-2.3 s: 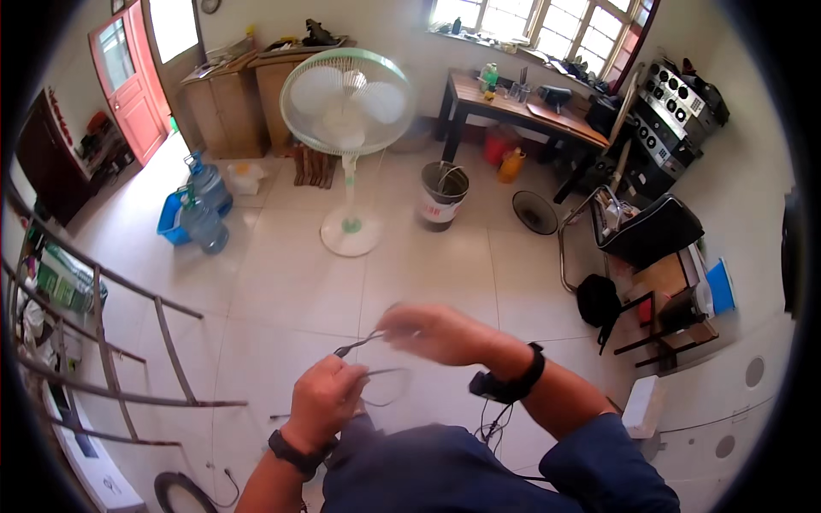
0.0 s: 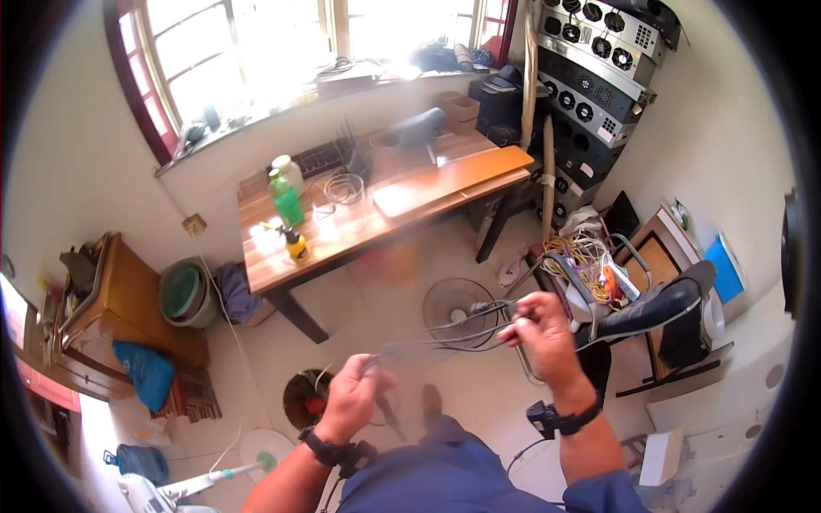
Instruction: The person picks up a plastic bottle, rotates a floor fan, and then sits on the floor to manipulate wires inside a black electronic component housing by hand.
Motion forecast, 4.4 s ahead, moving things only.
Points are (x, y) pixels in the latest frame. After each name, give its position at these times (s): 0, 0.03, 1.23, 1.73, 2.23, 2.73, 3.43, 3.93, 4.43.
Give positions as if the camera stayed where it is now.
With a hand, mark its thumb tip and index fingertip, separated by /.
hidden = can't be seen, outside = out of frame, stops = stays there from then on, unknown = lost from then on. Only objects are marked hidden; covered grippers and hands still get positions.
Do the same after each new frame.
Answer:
green plastic bottle: (286, 200) (286, 200) (286, 200) (286, 200) (282, 208) (281, 204) (237, 155) (201, 124) (200, 125)
teal soldering iron with black cord: (449, 337) (446, 323) (431, 164) (429, 173) (426, 181) stops
left hand: (377, 367)/(383, 365) (378, 356)/(384, 354) (330, 224)/(325, 227) (309, 220)/(275, 227) (301, 220)/(267, 228) (295, 213)/(268, 217) (239, 167)/(215, 167) (201, 125)/(183, 127) (199, 125)/(182, 126)
right hand: (521, 323)/(520, 303) (510, 321)/(506, 307) (452, 191)/(454, 185) (445, 192)/(443, 183) (441, 198)/(438, 191) (441, 197)/(435, 188) (445, 200)/(439, 188) (447, 199)/(444, 188) (451, 203)/(453, 192)

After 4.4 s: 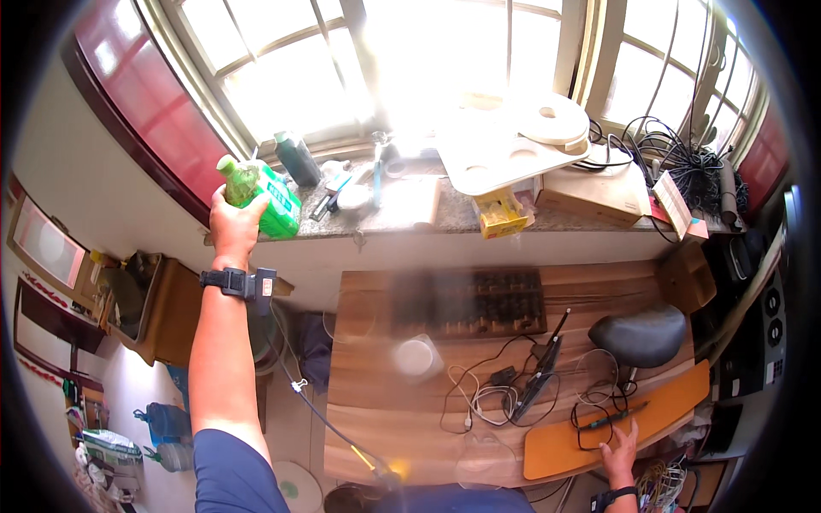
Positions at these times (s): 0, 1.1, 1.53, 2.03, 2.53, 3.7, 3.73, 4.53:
left hand: (262, 195)/(233, 183) (268, 199)/(230, 185) (204, 276)/(196, 264) outside outside unknown
right hand: (603, 449)/(616, 432) (599, 457)/(614, 439) (634, 421)/(637, 416) (591, 423)/(593, 421) outside unknown

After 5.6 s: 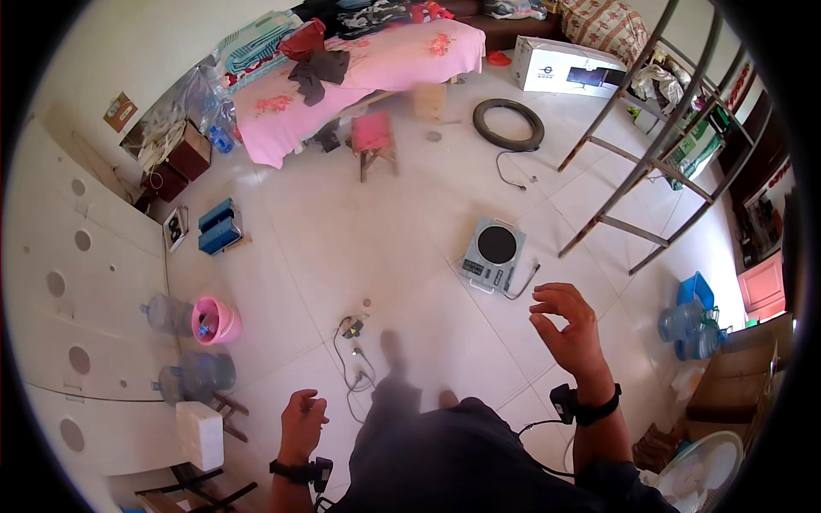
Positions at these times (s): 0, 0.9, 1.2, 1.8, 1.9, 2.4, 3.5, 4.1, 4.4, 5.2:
white and green pedestal fan: (699, 475) (699, 475) (699, 475) (699, 475) (699, 475) (699, 475) (686, 454) (690, 475) (691, 478) (690, 494)
left hand: (321, 402)/(314, 393) (323, 170)/(318, 174) (362, 122)/(359, 124) (488, 145)/(491, 149) (497, 161)/(501, 164) (572, 280)/(570, 279) (640, 394)/(638, 387) (638, 413)/(637, 404) (636, 417)/(635, 408) (605, 407)/(605, 398)
right hand: (536, 318)/(538, 298) (483, 111)/(484, 102) (501, 96)/(506, 89) (513, 291)/(522, 302) (510, 319)/(517, 330) (543, 465)/(543, 474) (621, 475)/(621, 485) (644, 475)/(646, 479) (641, 474)/(644, 477) (560, 492)/(565, 494)

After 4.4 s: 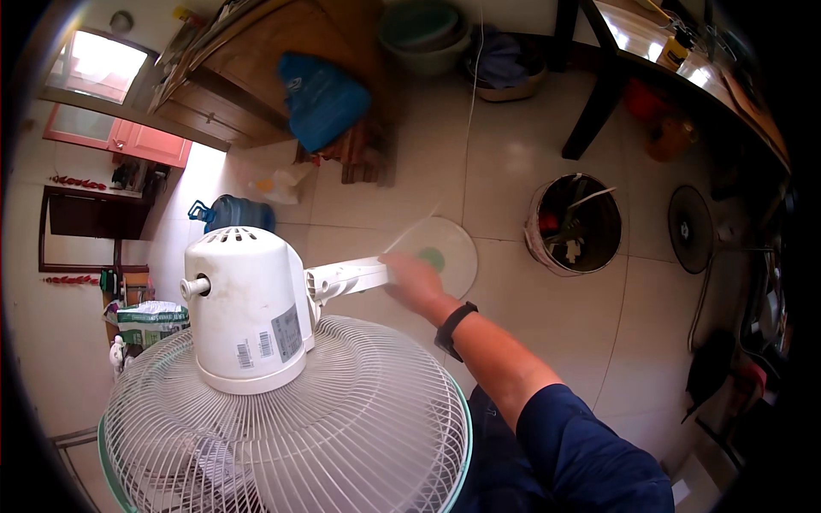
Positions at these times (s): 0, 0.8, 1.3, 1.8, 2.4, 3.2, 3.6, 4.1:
white and green pedestal fan: (272, 366) (276, 348) stops
left hand: (354, 481)/(351, 477) outside outside outside outside outside outside outside
right hand: (386, 286)/(385, 262) (502, 400)/(502, 367) (423, 475)/(407, 450) (372, 491)/(358, 480) outside outside outside outside

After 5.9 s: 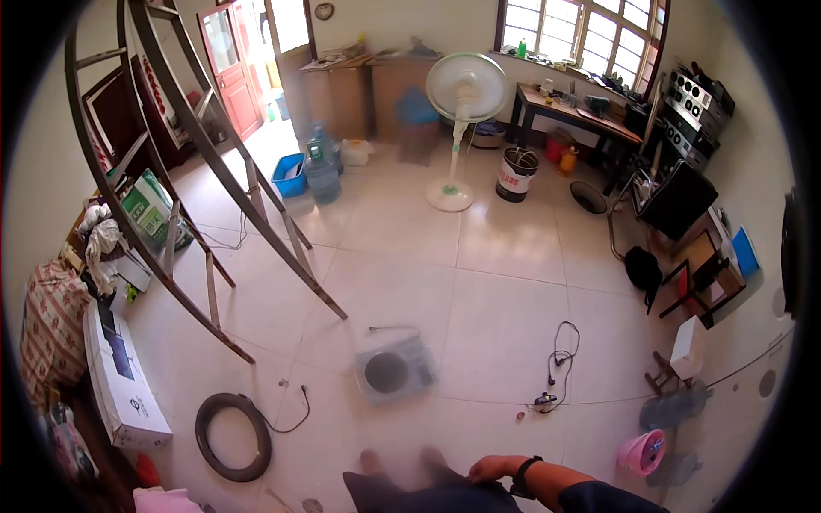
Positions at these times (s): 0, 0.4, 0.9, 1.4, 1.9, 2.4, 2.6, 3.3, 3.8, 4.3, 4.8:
black component housing with wires and power cord: (545, 401) (545, 401) (545, 401) (545, 401) (545, 401) (545, 401) (545, 401) (545, 401) (539, 405) (549, 382) (568, 363)
left hand: outside (351, 507)/(350, 503) (344, 484)/(346, 481) (404, 499)/(399, 496) (462, 471)/(456, 472) (457, 416)/(452, 419) (466, 394)/(460, 398) (503, 382)/(498, 382) (502, 386)/(498, 387) (524, 386)/(522, 385) (553, 376)/(552, 375)
right hand: (470, 483)/(473, 482) (462, 501)/(463, 500) outside outside (508, 507)/(504, 508) (528, 448)/(525, 451) (547, 421)/(546, 422) (544, 414)/(548, 413) (531, 408)/(531, 414) (546, 395)/(546, 394) (569, 381)/(571, 374)

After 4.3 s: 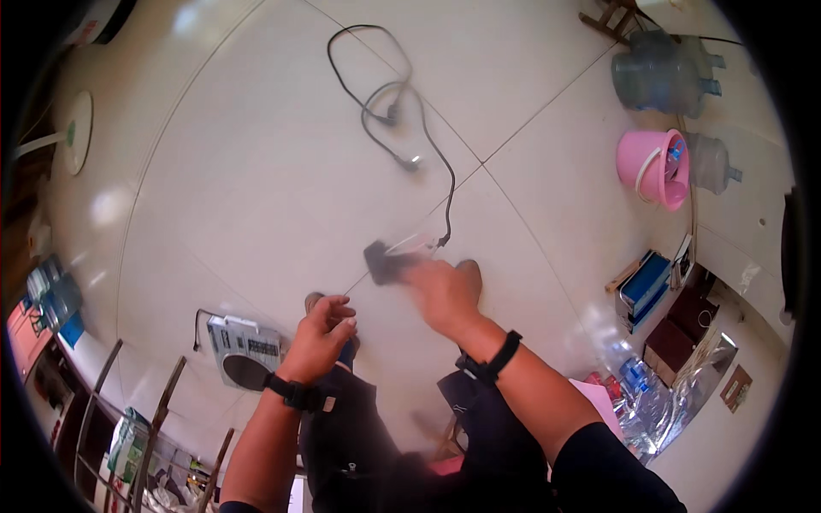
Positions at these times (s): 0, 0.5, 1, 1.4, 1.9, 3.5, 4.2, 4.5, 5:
black component housing with wires and power cord: (391, 263) (344, 480) outside outside outside outside outside outside (314, 490)
left hand: (350, 325)/(348, 309) (350, 472)/(349, 441) outside outside outside outside outside outside/(318, 512) (314, 488)/(313, 471)
right hand: (411, 286)/(411, 278) (398, 484)/(384, 483) outside outside outside outside outside outside (334, 491)/(324, 474)

